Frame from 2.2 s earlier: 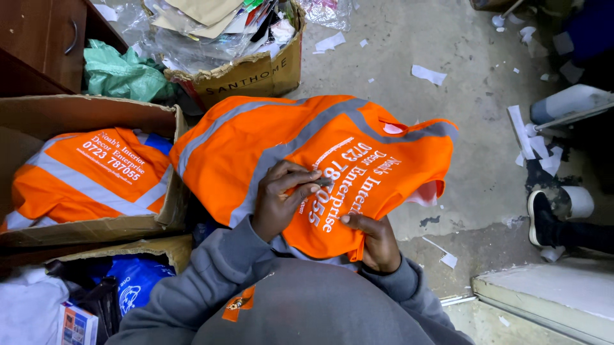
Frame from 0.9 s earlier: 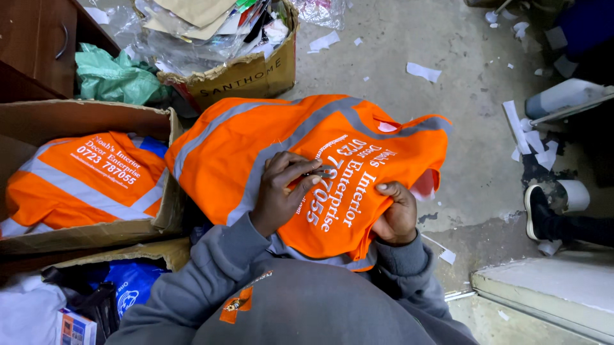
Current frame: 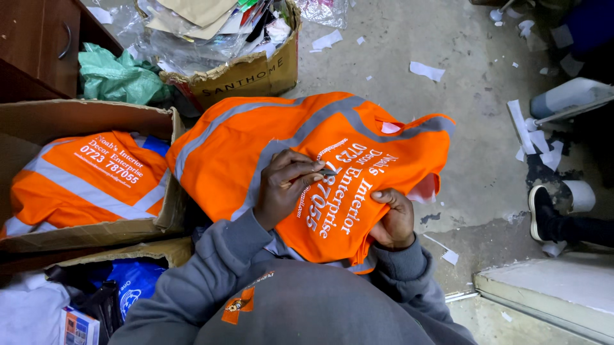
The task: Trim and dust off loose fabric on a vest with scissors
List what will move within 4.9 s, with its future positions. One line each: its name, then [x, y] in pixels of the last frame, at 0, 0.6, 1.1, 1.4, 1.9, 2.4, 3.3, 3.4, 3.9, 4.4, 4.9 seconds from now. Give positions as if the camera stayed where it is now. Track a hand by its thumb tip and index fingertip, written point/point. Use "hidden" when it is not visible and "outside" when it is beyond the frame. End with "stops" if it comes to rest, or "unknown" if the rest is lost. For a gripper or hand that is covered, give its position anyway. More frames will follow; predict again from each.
orange reflective safety vest: [309, 163] [310, 164] [310, 160] [310, 158] [310, 158] [310, 157] [312, 154] [312, 154] [314, 159] [310, 155] [298, 150]
small metal thread scissors: [322, 172] [343, 203] [326, 161] [332, 178] [331, 172] [330, 173] [331, 161] [332, 162] [330, 162] [330, 175] [322, 227]
left hand: [321, 175]/[324, 161] [337, 206]/[344, 198] [327, 169]/[329, 154] [332, 183]/[336, 168] [330, 181]/[332, 163] [328, 178]/[330, 164] [327, 169]/[327, 152] [327, 168]/[327, 153] [330, 168]/[334, 152] [329, 181]/[336, 165] [311, 232]/[316, 213]
right hand: [379, 191]/[361, 167] [365, 161]/[355, 148] [385, 161]/[371, 151] [386, 163]/[373, 153] [385, 164]/[371, 152] [381, 161]/[363, 152] [374, 171]/[357, 159] [371, 175]/[357, 159] [364, 171]/[356, 152] [366, 131]/[372, 107] [336, 201]/[317, 182]

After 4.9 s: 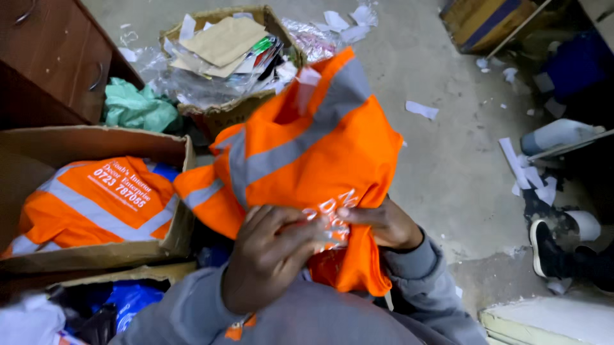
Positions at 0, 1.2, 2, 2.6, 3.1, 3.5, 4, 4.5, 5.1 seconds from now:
orange reflective safety vest: [307, 168] [325, 165] [324, 168] [322, 168] [318, 168] [318, 170] [318, 170] [318, 170] [323, 175]
small metal thread scissors: [328, 235] [333, 203] [334, 199] [333, 198] [320, 210] [322, 208] [323, 206] [324, 206] [299, 182]
left hand: [318, 240]/[323, 221] [324, 209]/[330, 191] [328, 205]/[331, 193] [327, 204]/[332, 187] [313, 219]/[312, 199] [319, 216]/[319, 197] [317, 211]/[321, 196] [319, 211]/[323, 196] [318, 196]/[304, 162]
right hand: [340, 213]/[322, 197] [362, 193]/[361, 169] [362, 191]/[360, 166] [368, 196]/[354, 178] [383, 181]/[351, 170] [384, 182]/[355, 167] [383, 182]/[356, 170] [381, 180]/[354, 171] [366, 223]/[345, 195]

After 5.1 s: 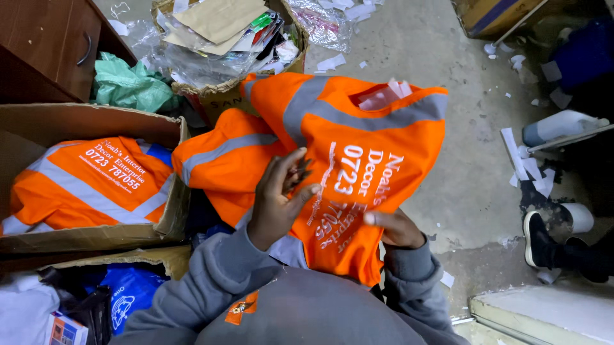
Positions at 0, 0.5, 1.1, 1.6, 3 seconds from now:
orange reflective safety vest: [324, 163] [328, 161] [337, 165] [326, 161] [266, 127]
small metal thread scissors: [299, 171] [275, 149] [257, 97] hidden hidden
left hand: [319, 186]/[304, 150] [273, 144]/[280, 135] [262, 105]/[248, 62] [353, 224]/[362, 229] [177, 30]/[168, 20]
right hand: [368, 214]/[347, 184] [372, 197]/[355, 167] [407, 170]/[356, 166] [408, 129]/[351, 125] [365, 123]/[359, 98]

